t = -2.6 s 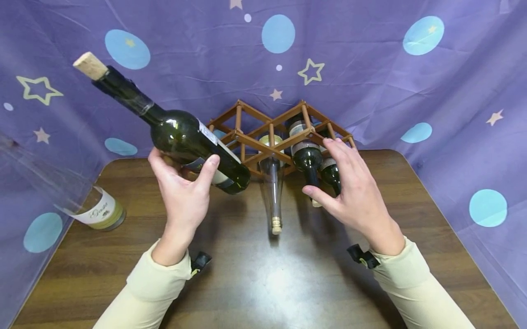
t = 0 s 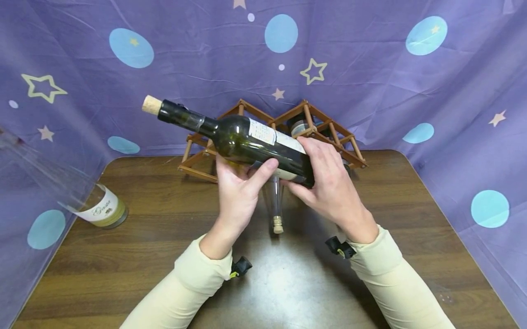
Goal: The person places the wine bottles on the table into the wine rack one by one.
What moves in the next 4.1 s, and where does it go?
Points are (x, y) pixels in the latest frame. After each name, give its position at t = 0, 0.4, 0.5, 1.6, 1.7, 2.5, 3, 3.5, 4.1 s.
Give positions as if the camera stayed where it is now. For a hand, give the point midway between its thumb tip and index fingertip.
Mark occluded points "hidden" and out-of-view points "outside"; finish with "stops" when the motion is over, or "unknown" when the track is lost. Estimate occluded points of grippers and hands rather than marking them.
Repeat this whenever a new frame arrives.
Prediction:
dark green wine bottle with white and blue label: (242, 142) (248, 141) (251, 140) (274, 151) (275, 153) (269, 172) (266, 177) (258, 180) (257, 180)
left hand: (252, 147) (245, 147) (241, 148) (202, 153) (205, 155) (231, 171) (234, 174) (225, 180) (214, 185)
right hand: (285, 160) (291, 158) (293, 158) (312, 163) (313, 165) (313, 176) (312, 179) (309, 176) (317, 168)

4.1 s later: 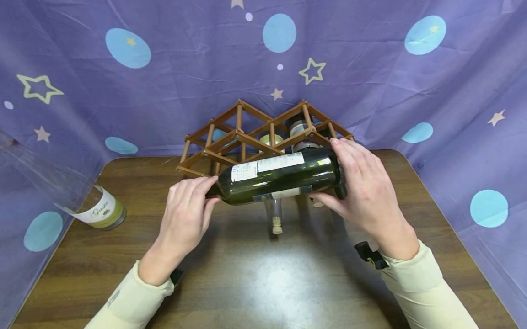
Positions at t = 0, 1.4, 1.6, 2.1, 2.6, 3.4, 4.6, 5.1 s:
dark green wine bottle with white and blue label: (255, 181) (208, 188) (202, 194) (194, 205) (194, 209) (188, 214) (204, 197) (207, 185)
left hand: (212, 186) (171, 215) (164, 223) (161, 237) (167, 247) (169, 252) (194, 230) (199, 218)
right hand: (316, 169) (345, 147) (344, 149) (339, 153) stops

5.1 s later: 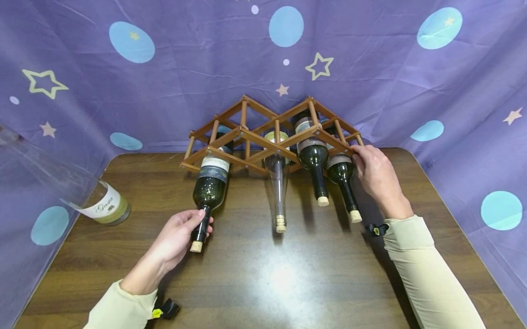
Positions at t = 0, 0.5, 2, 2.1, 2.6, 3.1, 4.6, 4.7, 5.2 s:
dark green wine bottle with white and blue label: (211, 183) (214, 174) (216, 166) stops
left hand: (202, 216) (205, 204) (208, 189) (208, 188) (208, 189) (204, 189) (162, 172) (156, 171) (110, 174)
right hand: (346, 151) (346, 152) (346, 151) (346, 151) (346, 152) (346, 151) (348, 157) (348, 159) (351, 167)

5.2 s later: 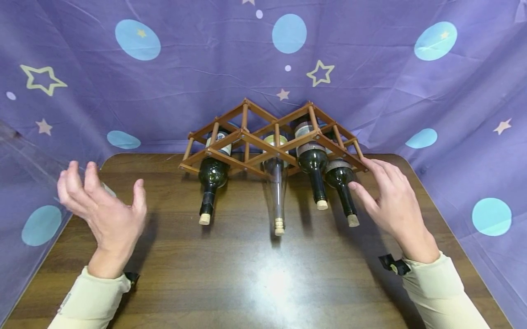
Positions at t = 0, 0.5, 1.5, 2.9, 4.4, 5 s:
clear wine bottle with white and yellow label: (60, 176) (60, 176) (61, 176) (81, 159) (152, 136) (196, 150)
left hand: (110, 173) (67, 177) (65, 177) (94, 159) (176, 150) (215, 158)
right hand: (350, 172) (353, 179) (355, 187) (356, 174) (328, 164) (299, 173)

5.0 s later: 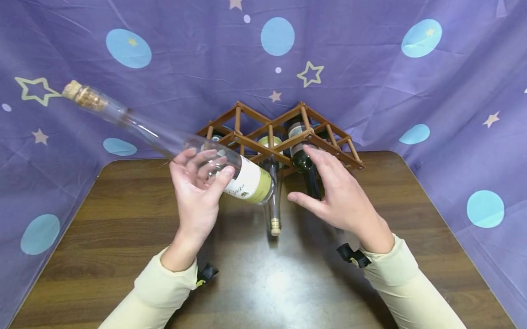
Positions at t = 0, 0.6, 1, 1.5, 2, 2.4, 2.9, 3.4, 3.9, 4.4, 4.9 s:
clear wine bottle with white and yellow label: (188, 154) (211, 160) (212, 163) (215, 162) (230, 150) (249, 144) (266, 157) (269, 167) (261, 178) (257, 186) (253, 187)
left hand: (207, 161) (228, 170) (231, 173) (234, 171) (202, 156) (170, 152) (149, 157) (183, 171) (216, 180) (222, 185) (218, 189)
right hand: (291, 173) (265, 187) (263, 191) (267, 186) (282, 174) (302, 165) (318, 166) (322, 169) (314, 177) (308, 181) (306, 180)

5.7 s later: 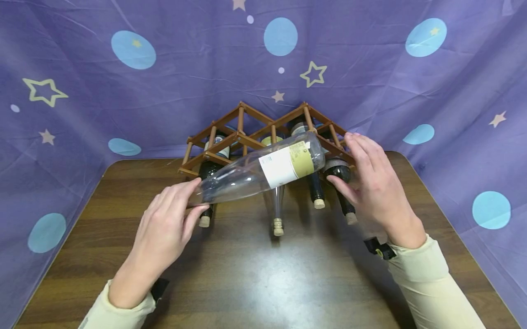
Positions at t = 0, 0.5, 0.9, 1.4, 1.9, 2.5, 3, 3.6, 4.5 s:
clear wine bottle with white and yellow label: (243, 178) (227, 182) (221, 191) (222, 204) (228, 211) (229, 211) (232, 204) (236, 188) (241, 169)
left hand: (197, 193) (186, 206) (189, 221) (200, 244) (210, 255) (216, 250) (220, 239) (228, 224) (235, 201)
right hand: (332, 158) (343, 149) (342, 151) (340, 155) (342, 156) unknown

